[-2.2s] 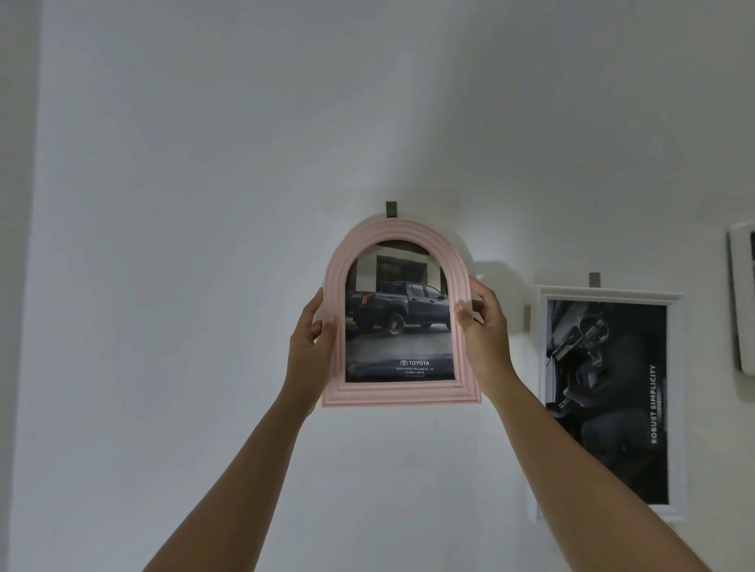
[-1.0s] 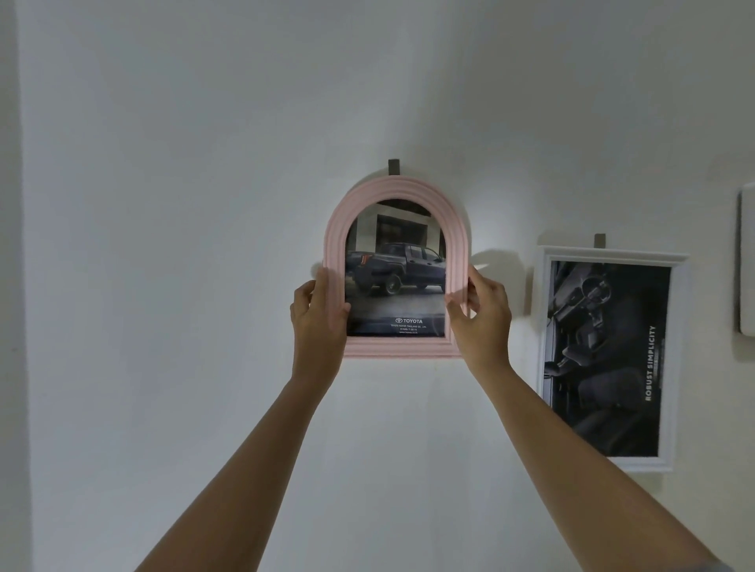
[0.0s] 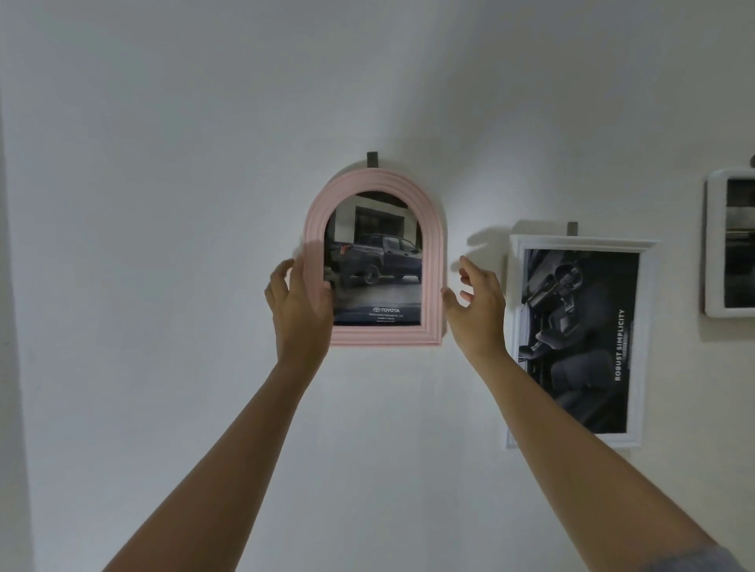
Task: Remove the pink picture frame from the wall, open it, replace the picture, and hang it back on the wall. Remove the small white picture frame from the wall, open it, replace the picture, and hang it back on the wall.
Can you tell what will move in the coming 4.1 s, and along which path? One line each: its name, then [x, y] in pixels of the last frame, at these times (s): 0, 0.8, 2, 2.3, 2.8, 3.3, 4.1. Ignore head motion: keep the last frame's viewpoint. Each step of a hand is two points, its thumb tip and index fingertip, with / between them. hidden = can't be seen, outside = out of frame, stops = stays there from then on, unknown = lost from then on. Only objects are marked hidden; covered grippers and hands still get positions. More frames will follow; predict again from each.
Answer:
small white picture frame: [734, 243] [734, 243] [714, 296] [627, 474] outside outside outside
dark truck and car interior picture: [741, 243] [741, 243] [742, 296] [649, 482] outside hidden hidden
left hand: [325, 279]/[303, 250] [720, 248]/[691, 214] [705, 329]/[671, 295] [596, 541]/[567, 489] outside outside outside
right hand: [446, 288]/[458, 257] outside outside outside/[748, 524] outside outside outside

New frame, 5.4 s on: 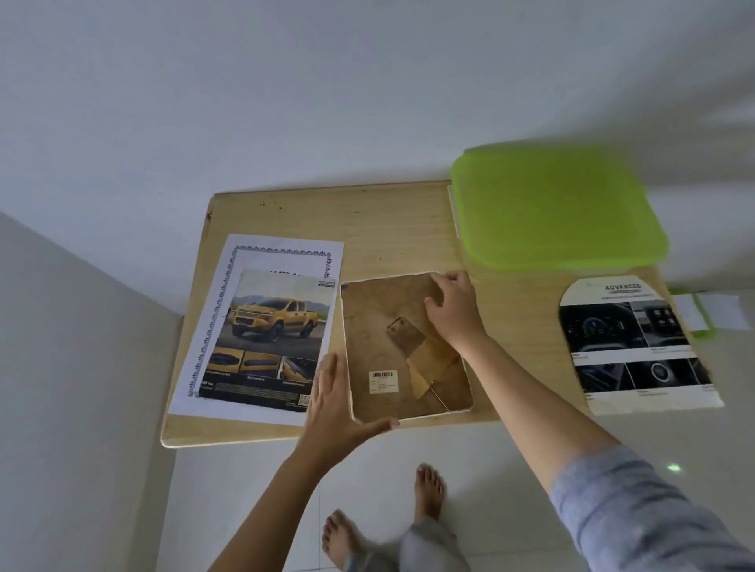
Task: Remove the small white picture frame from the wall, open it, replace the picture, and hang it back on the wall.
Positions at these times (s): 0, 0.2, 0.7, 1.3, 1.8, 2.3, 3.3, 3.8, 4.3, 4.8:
small white picture frame: [405, 349] [406, 349] [406, 351] [403, 351] [404, 350] [406, 348] [390, 343] stops
brown backing board: [405, 348] [405, 348] [404, 349] [399, 345] [399, 344] [402, 347] [492, 377] [501, 375] [500, 370] [506, 357]
left hand: [400, 419]/[339, 345] [398, 426]/[336, 347] [395, 427]/[335, 349] [392, 421]/[332, 348] [395, 422]/[332, 348] [394, 422]/[336, 347] [393, 422]/[344, 347] [374, 392]/[346, 350] [351, 393]/[339, 359] [329, 401]/[320, 366]
right hand: [428, 295]/[433, 270] [427, 294]/[432, 272] [409, 292]/[428, 276] [413, 307]/[424, 268] [425, 331]/[439, 283] [432, 338]/[442, 288] [521, 365]/[537, 332] [473, 364]/[484, 333] [488, 374]/[479, 334] [500, 360]/[485, 324]

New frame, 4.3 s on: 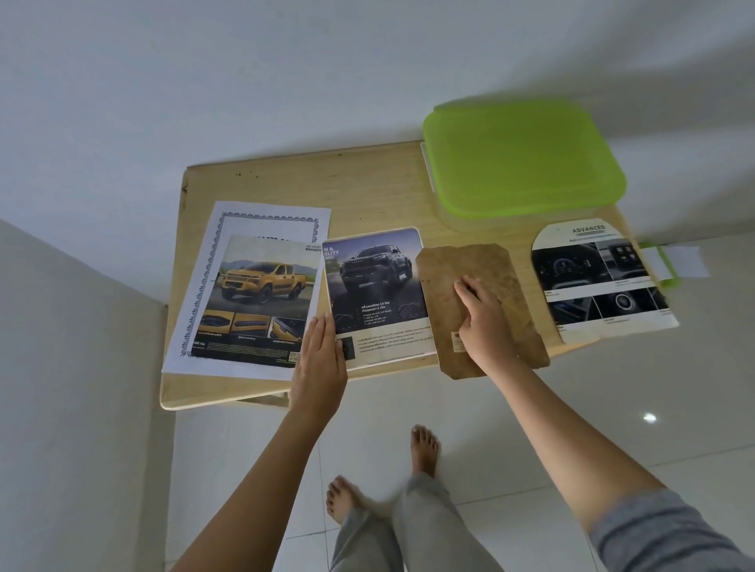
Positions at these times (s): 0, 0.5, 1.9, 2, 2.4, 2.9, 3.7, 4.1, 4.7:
left hand: [342, 341]/[328, 313] [322, 351]/[310, 320] [349, 360]/[312, 321] [349, 361]/[312, 320] [350, 362]/[313, 319] [357, 372]/[309, 320] stops
right hand: [470, 316]/[459, 280] [480, 303]/[464, 271] [481, 293]/[479, 275] [479, 295]/[476, 279] [476, 295]/[474, 275] [389, 328]/[409, 292] [378, 336]/[405, 300] [375, 337]/[405, 300] [394, 323]/[406, 300]

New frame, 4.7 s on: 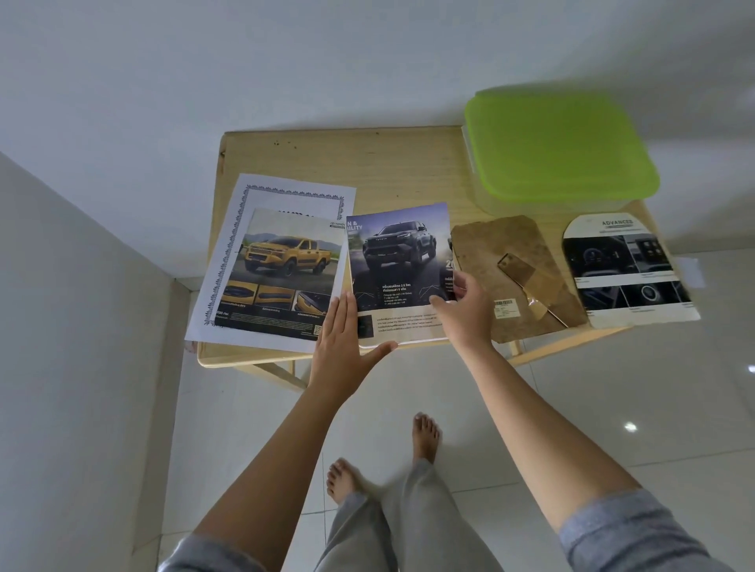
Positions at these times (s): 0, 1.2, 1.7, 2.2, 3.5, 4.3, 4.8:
dark truck and car interior picture: [402, 274] [593, 268] [591, 272] [614, 274] stops
yellow truck picture: [282, 274] [282, 274] [282, 274] [282, 274] [281, 274] [307, 223] [372, 193]
left hand: [396, 340]/[349, 290] [412, 332]/[349, 289] [404, 332]/[347, 294] [404, 331]/[348, 295] [263, 328]/[234, 297] [286, 291]/[285, 247] [314, 216]/[307, 184]
right hand: [433, 296]/[445, 274] [661, 285]/[652, 267] [574, 275]/[584, 258] [562, 274]/[566, 254] [307, 217]/[301, 206] [364, 180]/[362, 177] [416, 180]/[420, 168]

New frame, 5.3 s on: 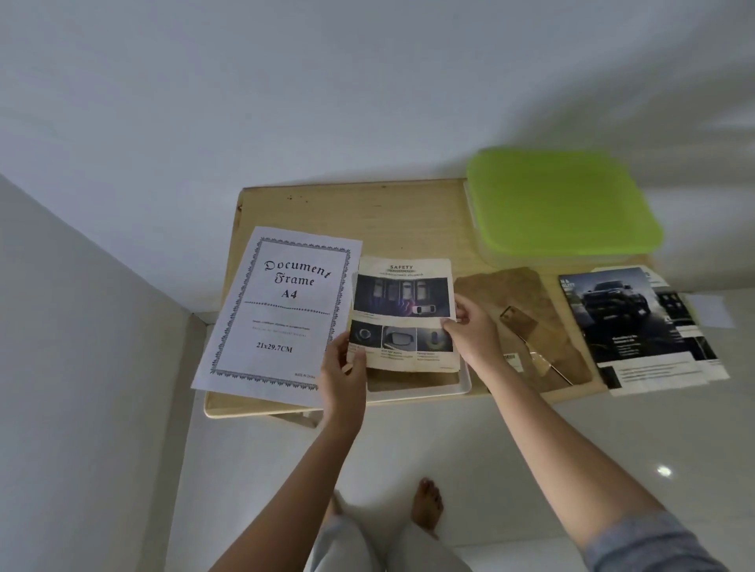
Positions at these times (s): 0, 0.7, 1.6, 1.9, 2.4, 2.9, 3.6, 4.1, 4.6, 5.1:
small white picture frame: [410, 351] [406, 331] stops
brown backing board: [524, 330] [524, 330] [521, 337] [493, 340] [408, 335] stops
yellow truck picture: [403, 314] [406, 331] [407, 332] [407, 332] [407, 332] hidden hidden hidden hidden hidden
left hand: [359, 349]/[351, 332] [379, 370]/[354, 338] [403, 397]/[363, 348] [401, 399]/[361, 349] [393, 399]/[360, 348] [392, 399]/[359, 349] [398, 395]/[359, 346] [395, 386]/[358, 333] stops
right hand: [445, 319]/[442, 293] [422, 344]/[418, 320] [514, 328]/[522, 312] [496, 331]/[505, 317] [407, 319]/[420, 313] [402, 321]/[414, 311] [404, 327]/[413, 306] [425, 366]/[457, 313] [442, 370]/[455, 316] [443, 375]/[454, 318]

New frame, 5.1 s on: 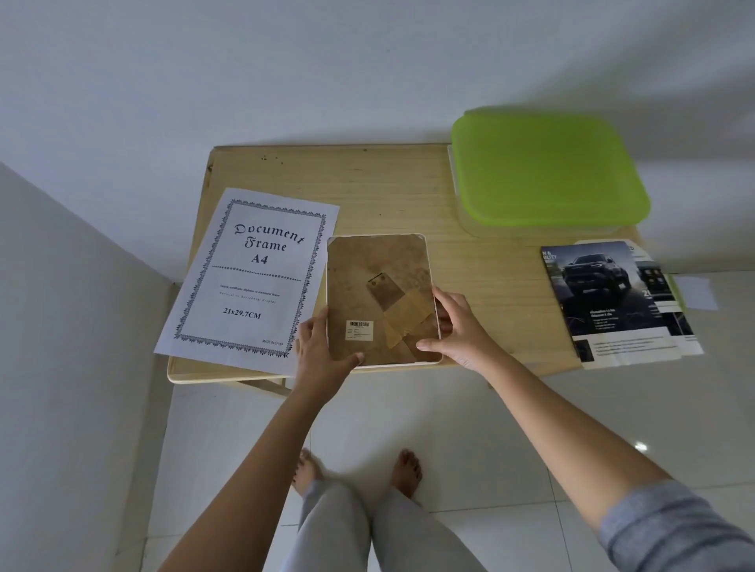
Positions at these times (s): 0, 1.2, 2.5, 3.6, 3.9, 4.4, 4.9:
small white picture frame: [381, 300] [382, 299] [381, 301] [380, 264] [386, 168] [310, 140] [317, 96]
brown backing board: [381, 300] [382, 299] [381, 301] [378, 263] [381, 186] [306, 139] [315, 96]
left hand: [363, 353]/[328, 304] [381, 334]/[364, 247] [379, 348]/[365, 270] [378, 276]/[348, 243] [399, 91]/[350, 46] [305, 122]/[289, 68] [296, 85]/[280, 21]
right hand: [416, 346]/[430, 288] [398, 325]/[397, 241] [397, 332]/[398, 267] [420, 271]/[421, 243] [407, 201]/[415, 159] [362, 158]/[372, 110] [375, 128]/[394, 83]

